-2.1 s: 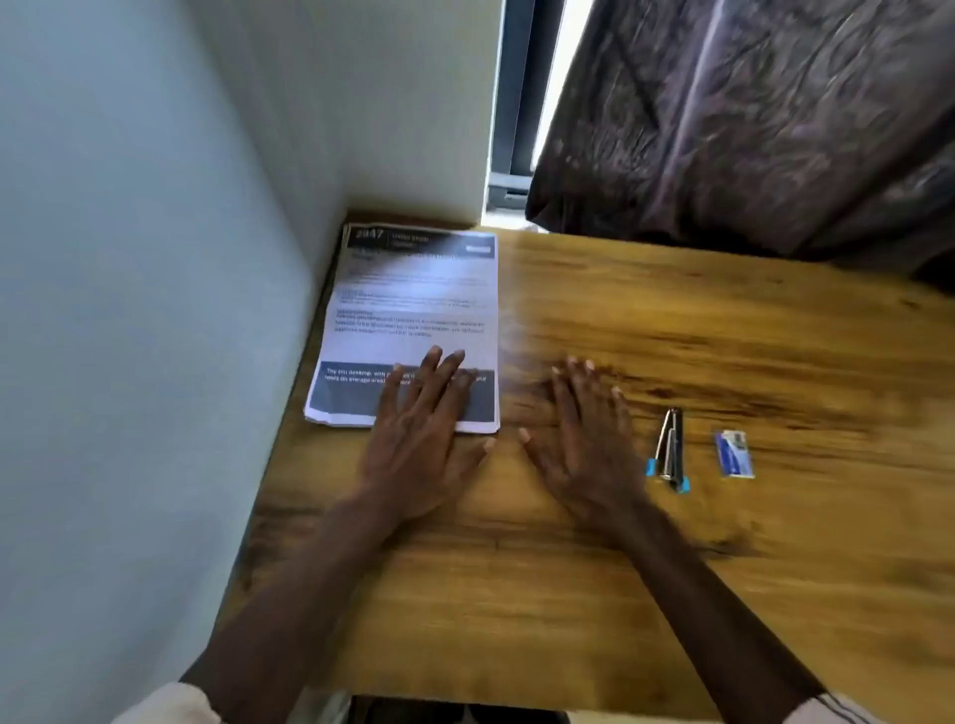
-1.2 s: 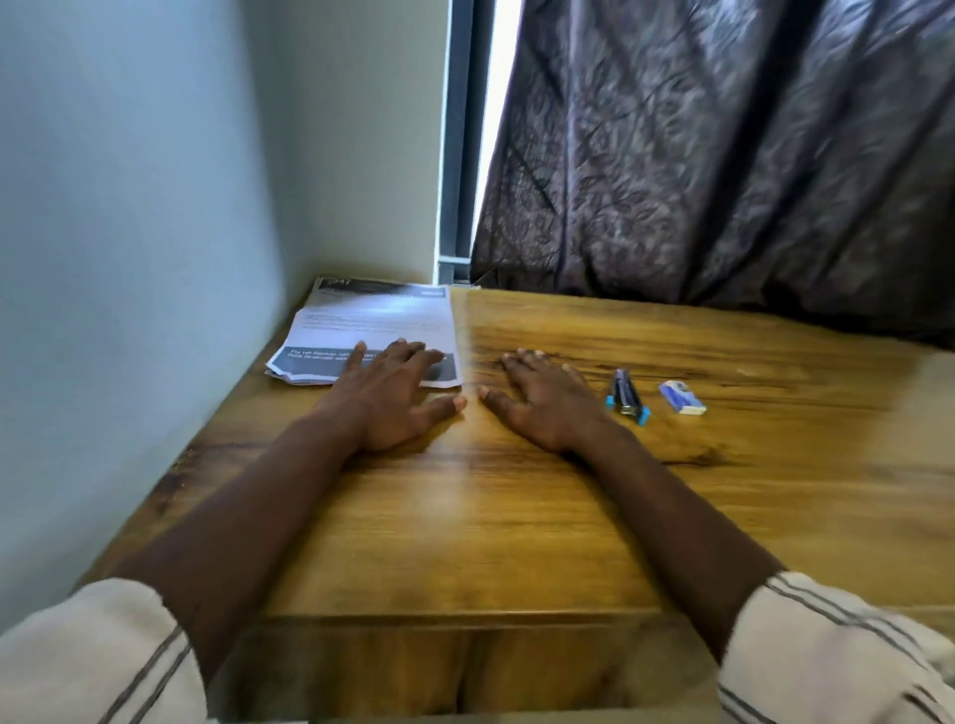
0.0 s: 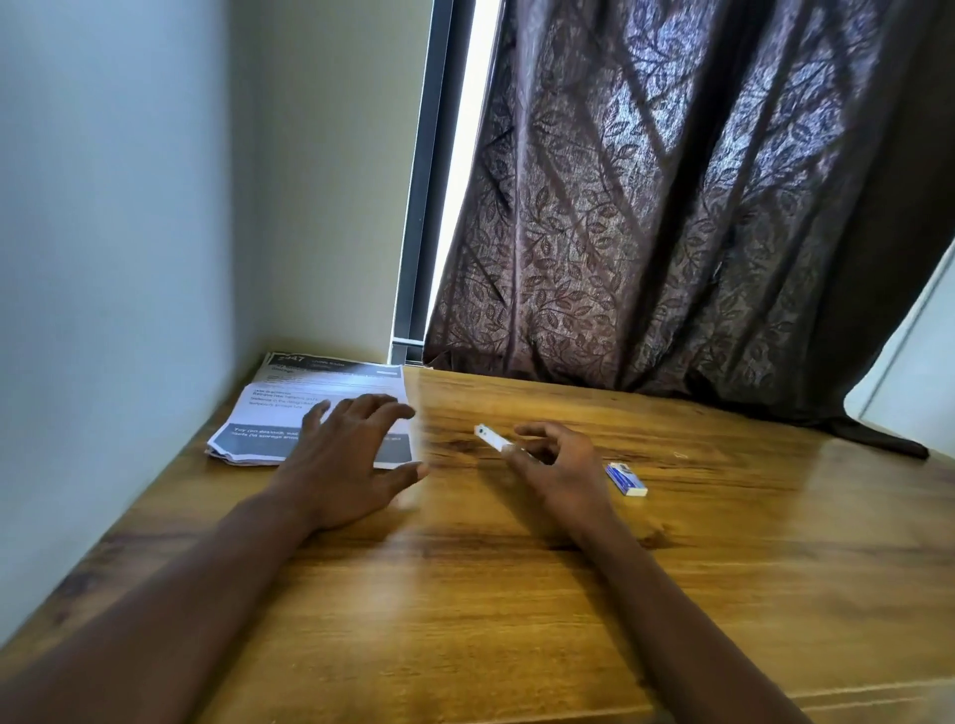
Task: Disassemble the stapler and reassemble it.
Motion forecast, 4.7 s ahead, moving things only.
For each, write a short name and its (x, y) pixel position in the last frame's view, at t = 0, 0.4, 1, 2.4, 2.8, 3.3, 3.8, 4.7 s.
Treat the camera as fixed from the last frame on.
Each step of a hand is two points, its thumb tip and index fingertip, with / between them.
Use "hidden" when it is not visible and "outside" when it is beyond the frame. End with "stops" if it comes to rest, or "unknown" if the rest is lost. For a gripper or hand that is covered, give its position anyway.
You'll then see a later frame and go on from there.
metal stapler with blue tips: (504, 445) (467, 463) (450, 434) (454, 438) (456, 444) (457, 456) (458, 458) (450, 466)
left hand: (429, 464)/(417, 409) (461, 463)/(469, 441) (450, 447)/(454, 418) (444, 436)/(452, 417) (453, 457)/(461, 434) (446, 441)/(455, 437) (428, 427)/(435, 424) (414, 396)/(417, 377)
right hand: (505, 450)/(514, 431) (476, 439)/(468, 449) (475, 438)/(469, 425) (478, 431)/(473, 449) (464, 435)/(467, 468) (471, 446)/(466, 476) (483, 436)/(459, 444) (449, 443)/(453, 425)

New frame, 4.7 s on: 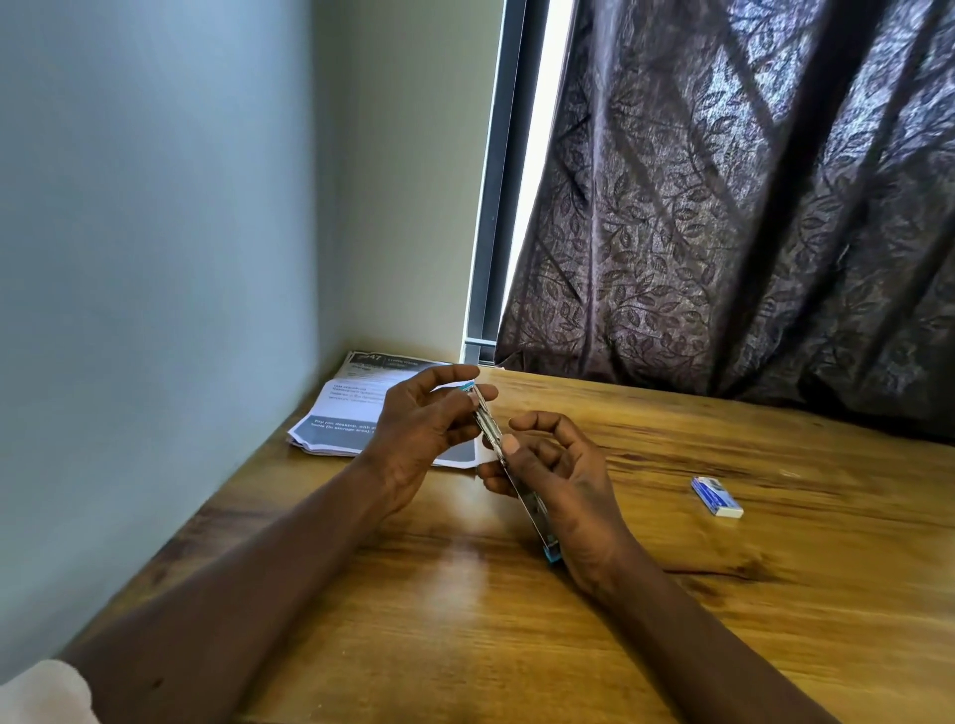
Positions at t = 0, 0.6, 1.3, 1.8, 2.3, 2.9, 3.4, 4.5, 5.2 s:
metal stapler with blue tips: (510, 467) (514, 469) (520, 459) (515, 459) (520, 459) (520, 459) (521, 464) (540, 505) (545, 502)
left hand: (475, 394)/(479, 374) (501, 435)/(501, 383) (511, 441)/(514, 423) (508, 451)/(513, 443) (510, 461)/(517, 450) (502, 455)/(521, 443) (511, 458)/(514, 456) (509, 488)/(515, 479) (504, 472)/(514, 456)
right hand: (507, 442)/(513, 424) (518, 449)/(510, 422) (512, 470)/(519, 418) (531, 479)/(525, 405) (533, 476)/(532, 400) (538, 475)/(530, 404) (535, 476)/(532, 403) (530, 494)/(525, 422) (543, 497)/(524, 441)

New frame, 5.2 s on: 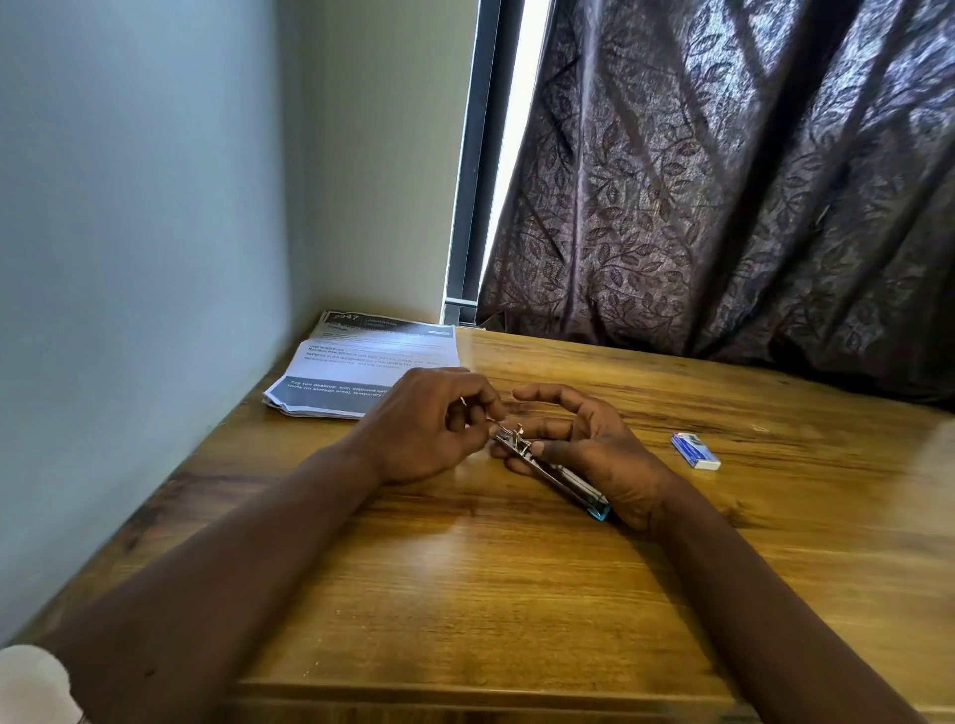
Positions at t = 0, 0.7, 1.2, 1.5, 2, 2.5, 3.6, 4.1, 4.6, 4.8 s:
metal stapler with blue tips: (534, 460) (511, 418) (530, 412) (540, 413) (528, 441) (531, 471) (554, 471) (546, 473) stops
left hand: (493, 431)/(503, 414) (512, 433)/(515, 403) (527, 424)/(543, 400) (518, 417)/(536, 404) (512, 436)/(532, 413) (517, 464)/(542, 449) (528, 455)/(532, 462) (525, 450)/(538, 460) (525, 457)/(547, 462) (520, 460)/(543, 459)
right hand: (533, 455)/(513, 400) (528, 408)/(527, 404) (546, 399)/(553, 398) (545, 399)/(550, 389) (541, 413)/(534, 407) (538, 432)/(534, 435) (555, 423)/(549, 438) stops

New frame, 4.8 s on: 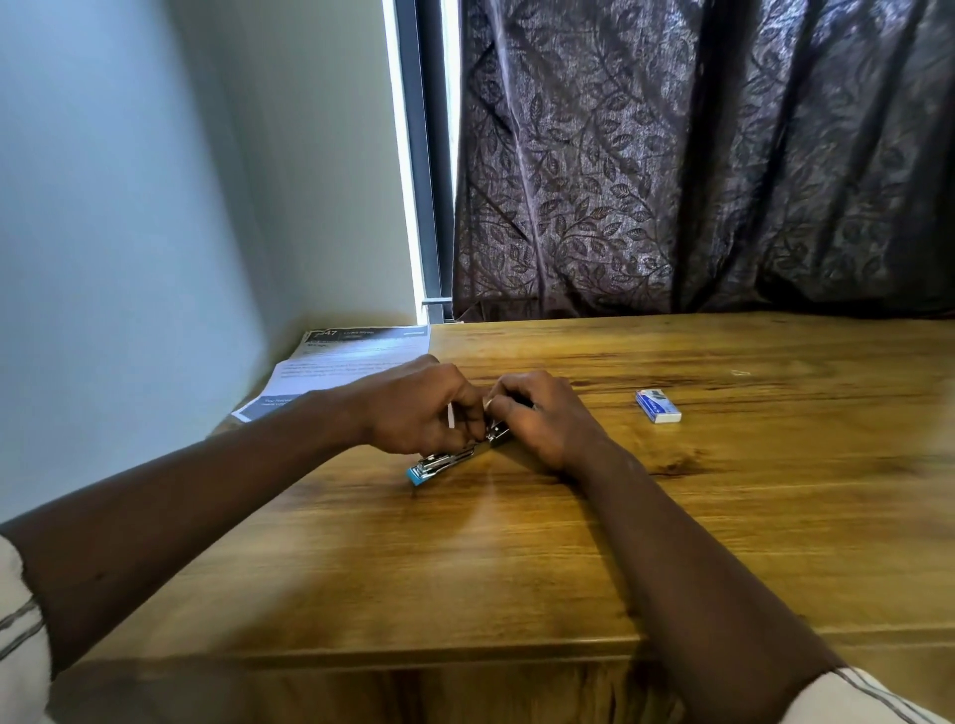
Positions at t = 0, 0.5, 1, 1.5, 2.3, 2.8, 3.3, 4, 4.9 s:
metal stapler with blue tips: (470, 446) (474, 445) (490, 431) stops
small blue and white staple box: (658, 405) (658, 405) (658, 405) (658, 405) (594, 348) (444, 335) (459, 341) (472, 349) (479, 366)
left hand: (461, 438)/(485, 434) (460, 418)/(469, 424) (461, 409)/(471, 414) (466, 388)/(470, 391) (465, 356)/(465, 331) (424, 334)/(430, 319) (423, 336)/(438, 324) (438, 347)/(446, 339) (453, 374)/(456, 363)
right hand: (487, 396)/(489, 419) (487, 397)/(489, 417) (504, 386)/(510, 406) (512, 393)/(519, 408) (594, 367)/(591, 327) (456, 354)/(448, 319) (471, 350)/(464, 330) (483, 343)/(473, 332) (489, 355)/(475, 351)

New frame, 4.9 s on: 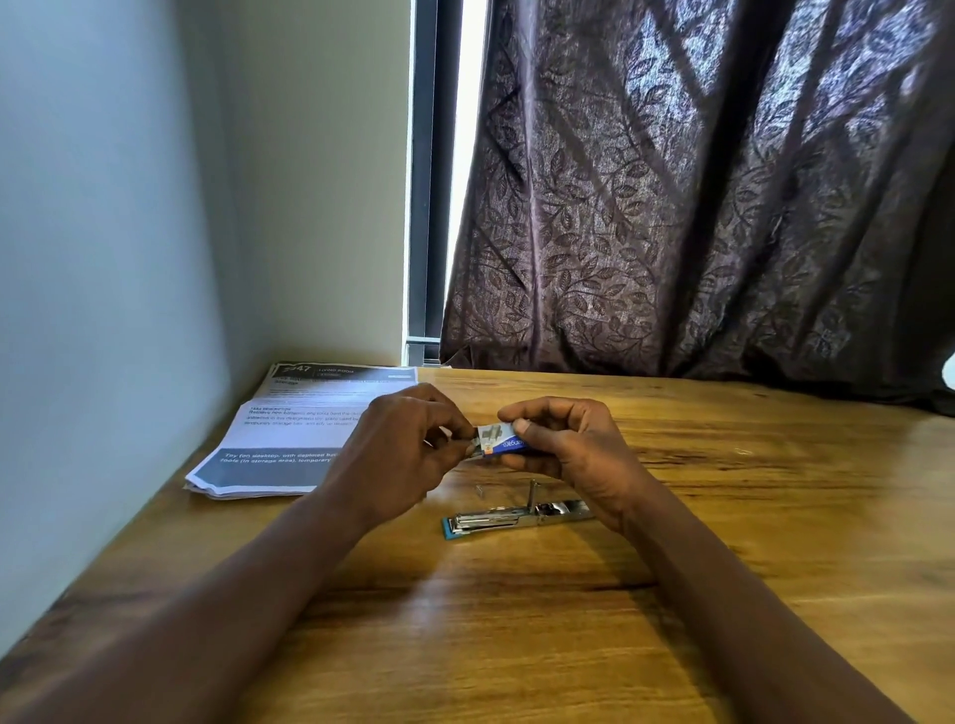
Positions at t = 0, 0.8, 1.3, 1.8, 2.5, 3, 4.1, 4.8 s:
small blue and white staple box: (501, 437) (500, 440) (503, 443) (539, 425) (537, 426) (516, 431) (512, 427) (495, 430)
left hand: (472, 445)/(476, 432) (466, 446)/(471, 435) (465, 435)/(466, 432) (455, 455)/(463, 432) (480, 475)/(495, 462) (478, 422)/(484, 409) (455, 419)/(462, 402) (468, 431)/(465, 414)
right hand: (514, 427)/(501, 421) (512, 431)/(501, 424) (514, 434)/(500, 426) (551, 424)/(541, 417) (548, 423)/(540, 416) (528, 425)/(518, 418) (524, 425)/(514, 416) (507, 426)/(499, 412)

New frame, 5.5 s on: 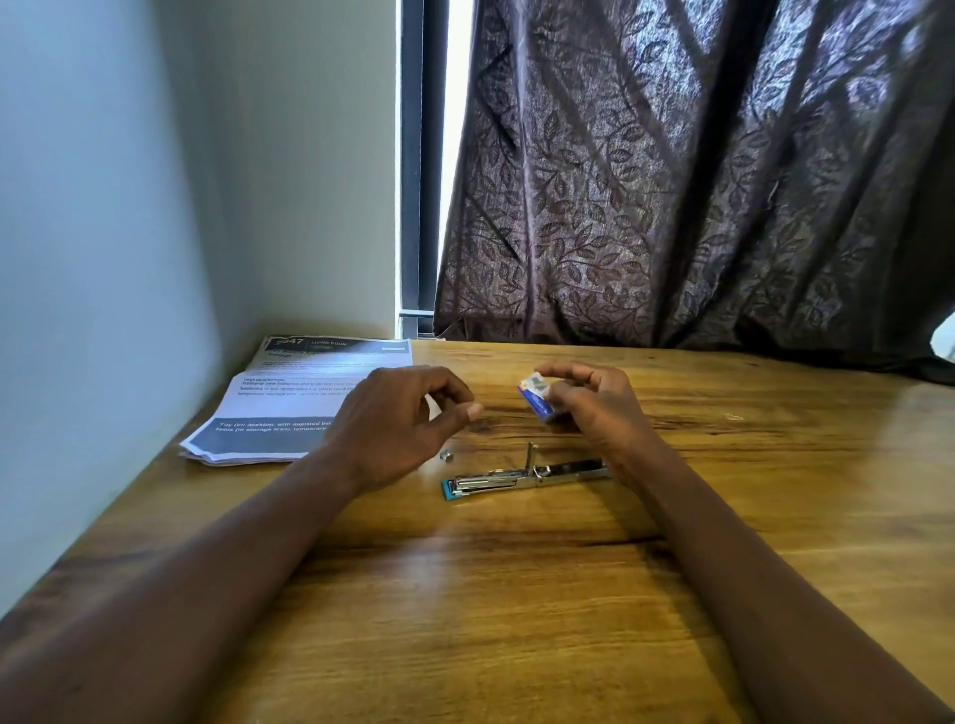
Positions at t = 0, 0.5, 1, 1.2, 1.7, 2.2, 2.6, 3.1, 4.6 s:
metal stapler with blue tips: (525, 476) (525, 476) (526, 483) (512, 479) (519, 423) (524, 437) (528, 440) (531, 441) (507, 427)
small blue and white staple box: (542, 397) (549, 425) (546, 423) (546, 423) hidden hidden hidden hidden hidden
left hand: (477, 403)/(469, 402) (464, 423)/(463, 413) (455, 444)/(462, 429) (456, 442)/(454, 435) (473, 403)/(475, 396) (483, 411)/(488, 385) (494, 424)/(499, 408) (497, 424)/(501, 409) (481, 414)/(483, 384)
right hand: (549, 393)/(534, 372) (547, 419)/(560, 420) (545, 487)/(530, 454) (531, 478)/(529, 463) (534, 440)/(536, 419) (520, 446)/(519, 415) (510, 447)/(517, 423) (508, 443)/(517, 422) (504, 440)/(509, 421)

